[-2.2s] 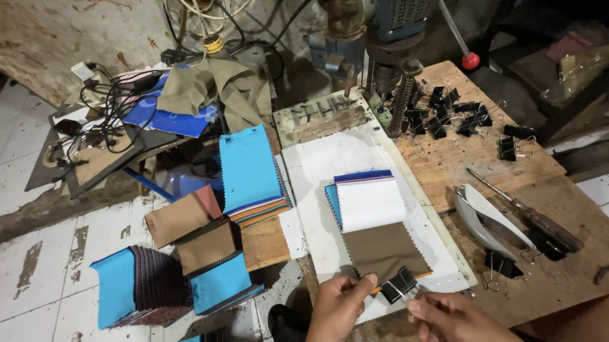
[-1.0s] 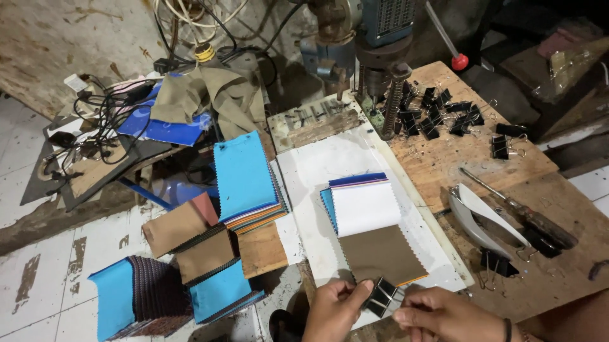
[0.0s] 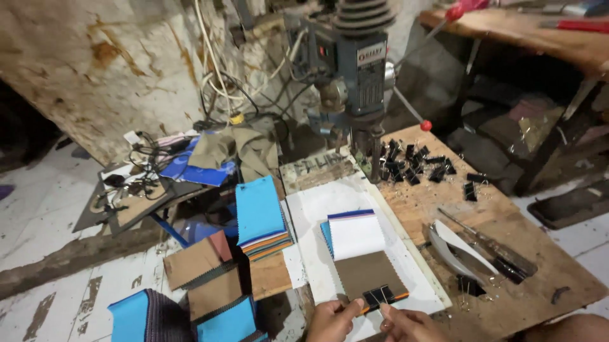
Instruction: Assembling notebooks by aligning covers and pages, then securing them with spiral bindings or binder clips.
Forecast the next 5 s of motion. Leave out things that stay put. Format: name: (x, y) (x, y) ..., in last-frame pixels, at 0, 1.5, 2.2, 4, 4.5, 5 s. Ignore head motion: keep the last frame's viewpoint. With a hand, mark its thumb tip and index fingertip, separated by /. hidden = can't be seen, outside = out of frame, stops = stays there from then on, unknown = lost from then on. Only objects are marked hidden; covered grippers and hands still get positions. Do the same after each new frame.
fabric swatch booklet with blue cover: (363, 258) (362, 255) (354, 259) (378, 261) stops
black binder clip: (379, 296) (303, 250) stops
white and silver plier stapler: (459, 252) (459, 252) (459, 252) (459, 252) (443, 241) (434, 234)
left hand: (362, 298)/(349, 319) (343, 255)/(322, 226) (360, 289)/(334, 274) unknown
right hand: (384, 302)/(385, 327) (378, 257)/(361, 222) (385, 295)/(382, 264) (396, 240)/(391, 225) (450, 259)/(443, 226) (451, 266)/(436, 226)

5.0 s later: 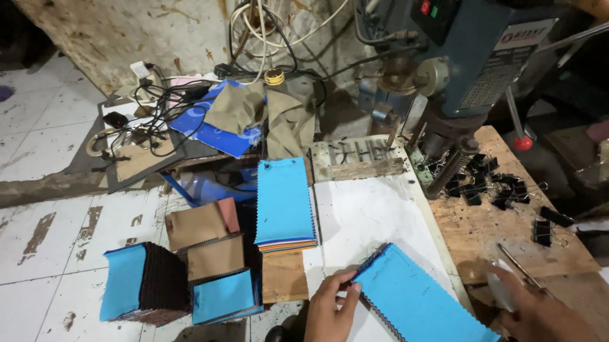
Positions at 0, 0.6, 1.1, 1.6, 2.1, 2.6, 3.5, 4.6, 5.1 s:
fabric swatch booklet with blue cover: (419, 299) (409, 284) (402, 277) (389, 278) (389, 255) (392, 256) (391, 254) stops
screwdriver with dark handle: (525, 273) (525, 273) (525, 273) (525, 273) (525, 273) (525, 273) (525, 273) (520, 266) (435, 204)
white and silver plier stapler: (502, 287) (515, 282) stops
left hand: (355, 283)/(355, 273) (381, 283)/(348, 260) unknown
right hand: (502, 319)/(493, 264) (448, 306)/(444, 296) (455, 274)/(438, 254) (446, 274)/(438, 256) (457, 274)/(440, 250) (439, 252)/(441, 266) (446, 286)/(448, 265) (510, 273)/(502, 257) (442, 205)/(429, 217)

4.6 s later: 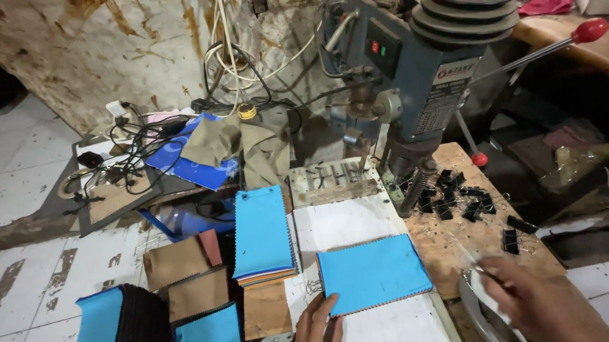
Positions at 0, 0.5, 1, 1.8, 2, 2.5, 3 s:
screwdriver with dark handle: (495, 278) (409, 224) (409, 226) (408, 224) stops
right hand: (486, 286)/(478, 271) (415, 225)/(405, 238) (416, 228)/(406, 240) (412, 221)/(402, 238) stops

